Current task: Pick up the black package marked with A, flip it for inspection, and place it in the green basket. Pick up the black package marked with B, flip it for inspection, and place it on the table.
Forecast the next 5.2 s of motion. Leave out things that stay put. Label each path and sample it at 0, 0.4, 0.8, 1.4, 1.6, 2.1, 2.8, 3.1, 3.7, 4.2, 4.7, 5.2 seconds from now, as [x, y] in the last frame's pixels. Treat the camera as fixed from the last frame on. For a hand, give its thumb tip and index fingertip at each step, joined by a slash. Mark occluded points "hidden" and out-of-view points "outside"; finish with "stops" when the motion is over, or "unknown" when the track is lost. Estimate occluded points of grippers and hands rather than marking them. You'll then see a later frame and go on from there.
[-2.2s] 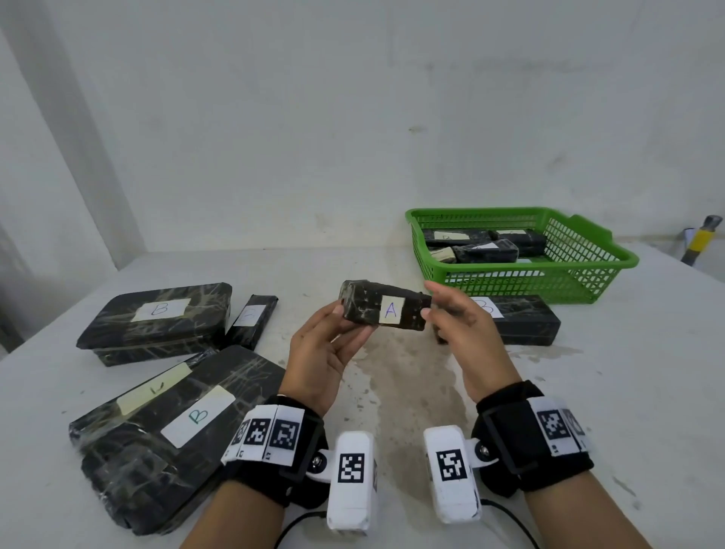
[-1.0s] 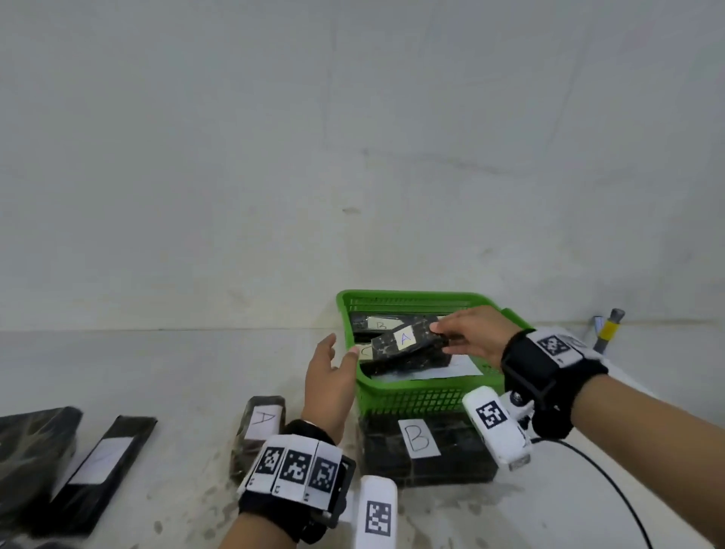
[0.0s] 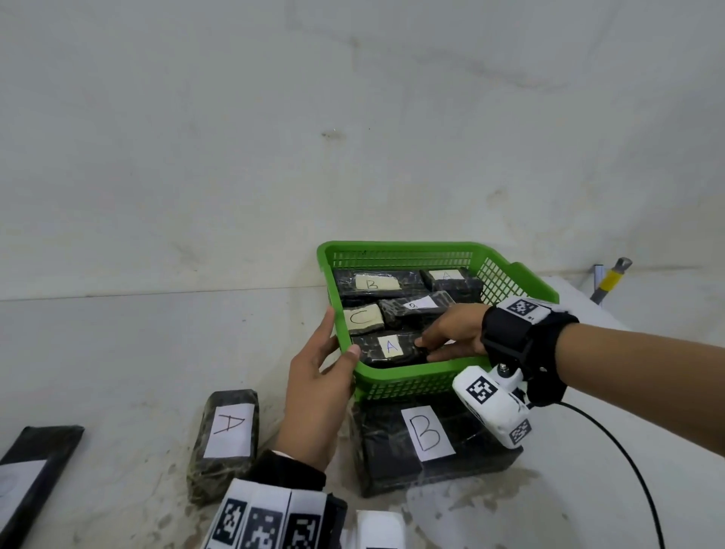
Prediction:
left hand: [354, 346]/[334, 302] [354, 346]/[336, 305] [358, 362]/[343, 334] unknown
right hand: [417, 345]/[419, 345] [431, 323]/[437, 329] [427, 339]/[431, 336] outside outside outside outside/[219, 507] outside/[223, 510] [224, 546]/outside outside outside outside

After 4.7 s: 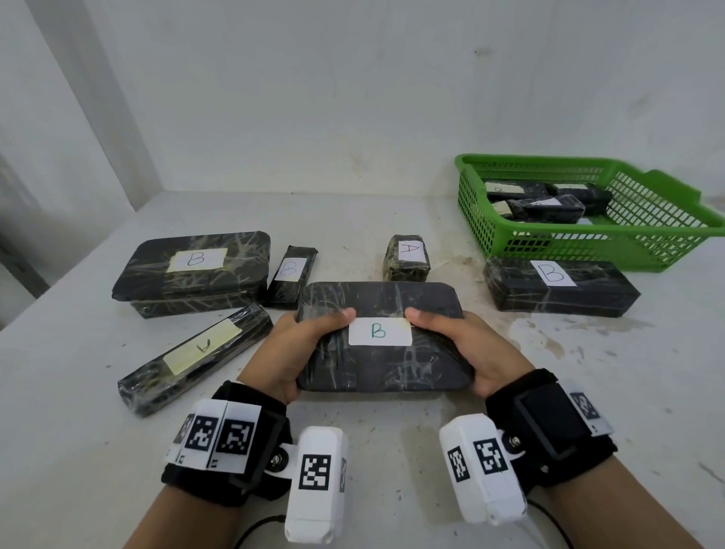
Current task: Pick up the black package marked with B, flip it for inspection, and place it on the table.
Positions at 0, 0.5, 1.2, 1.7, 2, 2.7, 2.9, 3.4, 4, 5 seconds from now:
large flat black package marked with a green B: [383, 336] [373, 308] [375, 283] [388, 287] [388, 283] [380, 276] [386, 278] [378, 275] [403, 60] [445, 36]
left hand: [354, 312]/[346, 315] [343, 313]/[345, 306] [342, 306]/[335, 269] [343, 297]/[346, 276] [307, 252]/[334, 248] [318, 263]/[327, 251] [324, 280]/[328, 267] [335, 275]/[322, 247] [346, 41]/[332, 54] [395, 73]/[367, 9]
right hand: [407, 316]/[397, 314] [404, 316]/[396, 300] [438, 279]/[414, 268] [468, 257]/[435, 246] [462, 264]/[448, 232] [451, 265]/[432, 251] [467, 260]/[433, 252] [444, 257]/[433, 251] [460, 83]/[464, 82] [495, 66]/[495, 41]

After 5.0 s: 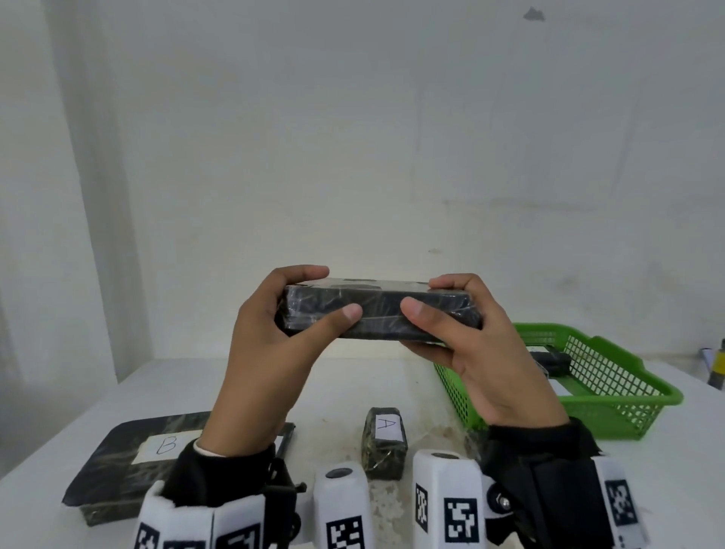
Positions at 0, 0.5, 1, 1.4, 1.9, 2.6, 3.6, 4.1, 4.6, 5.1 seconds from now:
large flat black package marked with a green B: [379, 309] [378, 311] [370, 295] [362, 298] [363, 310] [383, 319] [378, 317] [357, 315] stops
left hand: [353, 310]/[333, 272] [354, 307]/[333, 278] [325, 293]/[299, 257] [309, 287]/[315, 270] [302, 281]/[313, 288] [355, 287]/[329, 291] [357, 348]/[320, 290] [302, 283]/[305, 295] [275, 263]/[302, 287] [318, 272]/[301, 280]
right hand: [419, 320]/[425, 285] [410, 313]/[421, 291] [408, 318]/[453, 226] [432, 307]/[414, 279] [435, 293]/[416, 287] [452, 271]/[432, 295] [407, 311]/[420, 289] [376, 359]/[405, 291] [418, 322]/[409, 271] [423, 303]/[419, 272]

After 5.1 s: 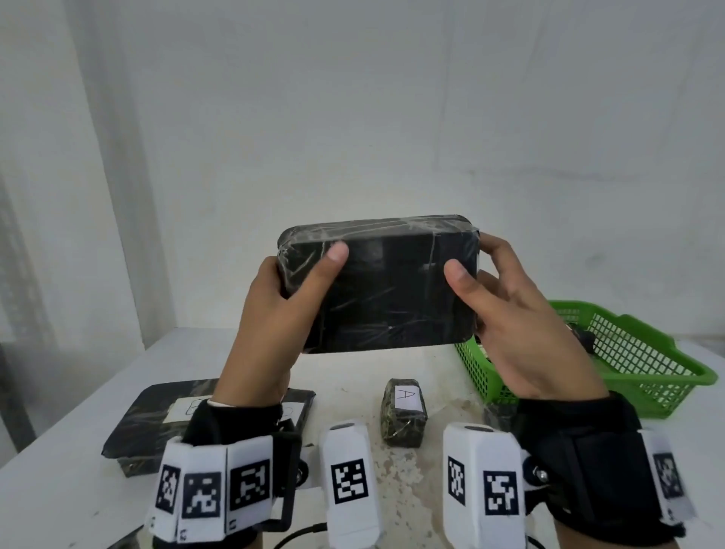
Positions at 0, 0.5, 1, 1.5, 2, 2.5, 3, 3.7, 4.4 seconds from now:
large flat black package marked with a green B: [382, 284] [389, 290] [403, 276] [391, 272] [398, 277] [408, 277] [407, 275] [406, 269] [405, 280]
left hand: [347, 236]/[326, 248] [358, 263]/[331, 261] [309, 211]/[341, 236] [325, 233]/[328, 246] [359, 240]/[341, 243] [385, 253]/[346, 250] [378, 251]/[344, 247] [368, 244]/[341, 245] [358, 253]/[330, 243]
right hand: [455, 271]/[449, 241] [447, 260]/[450, 249] [449, 264]/[468, 231] [482, 236]/[444, 233] [456, 237]/[441, 249] [460, 247]/[442, 249] [445, 257]/[444, 244] [477, 238]/[456, 237] [468, 301]/[475, 243]

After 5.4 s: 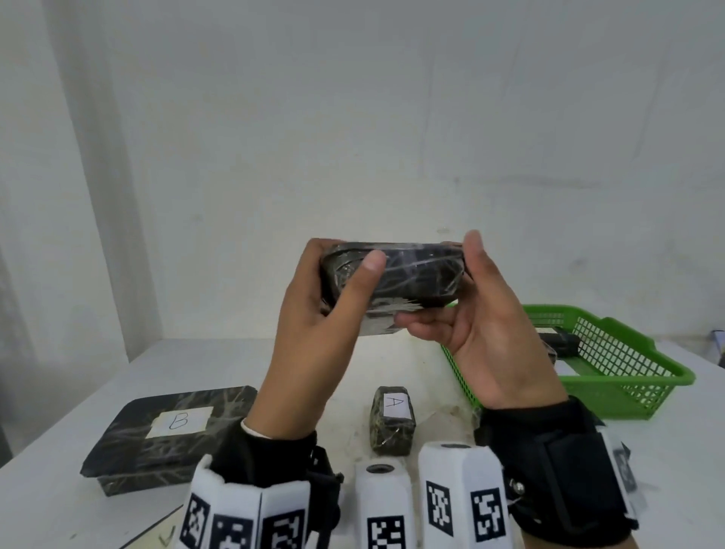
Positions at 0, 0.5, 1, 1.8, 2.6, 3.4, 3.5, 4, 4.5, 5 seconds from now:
large flat black package marked with a green B: [392, 281] [385, 292] [391, 294] [404, 292] [378, 290] [352, 266] [357, 277] [393, 279] [392, 287] [389, 292]
left hand: [376, 253]/[372, 259] [363, 261]/[360, 265] [369, 273]/[362, 271] [391, 266]/[373, 271] [328, 246]/[353, 257] [352, 292]/[340, 269] [350, 283]/[327, 262] [378, 321]/[382, 260] [355, 287]/[371, 263] [345, 277]/[368, 274]
right hand: [467, 239]/[408, 252] [445, 243]/[405, 262] [420, 265]/[411, 271] [441, 268]/[427, 268] [403, 302]/[406, 252] [425, 288]/[418, 251] [416, 295]/[406, 259] [455, 245]/[425, 256] [446, 276]/[418, 261] [444, 272]/[414, 259]

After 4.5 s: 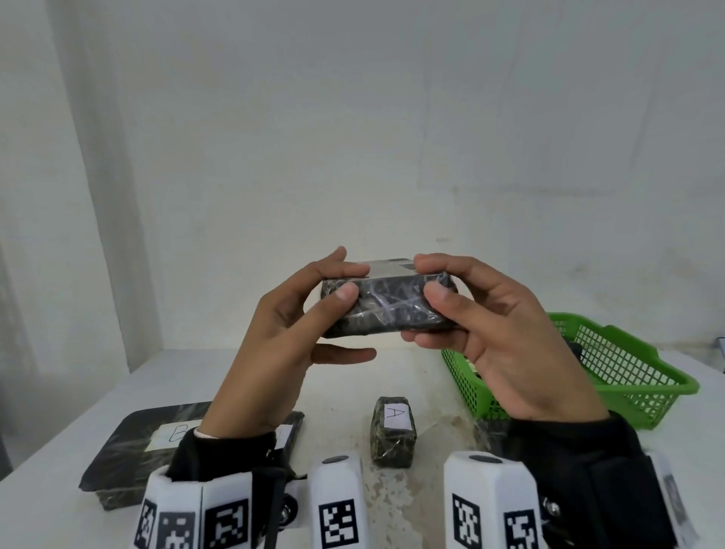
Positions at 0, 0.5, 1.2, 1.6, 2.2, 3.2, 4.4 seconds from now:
large flat black package marked with a green B: [389, 299] [386, 304] [389, 306] [395, 304] [399, 298] [398, 303] [427, 369]
left hand: [352, 299]/[368, 275] [343, 289]/[365, 285] [374, 302]/[373, 283] [376, 302]/[377, 282] [359, 310]/[373, 281] [385, 338]/[380, 283] [374, 351]/[361, 366]
right hand: [442, 288]/[415, 272] [440, 284]/[411, 271] [420, 306]/[412, 279] [423, 310]/[418, 279] [458, 280]/[424, 269] [431, 300]/[422, 275] [509, 369]/[509, 365]

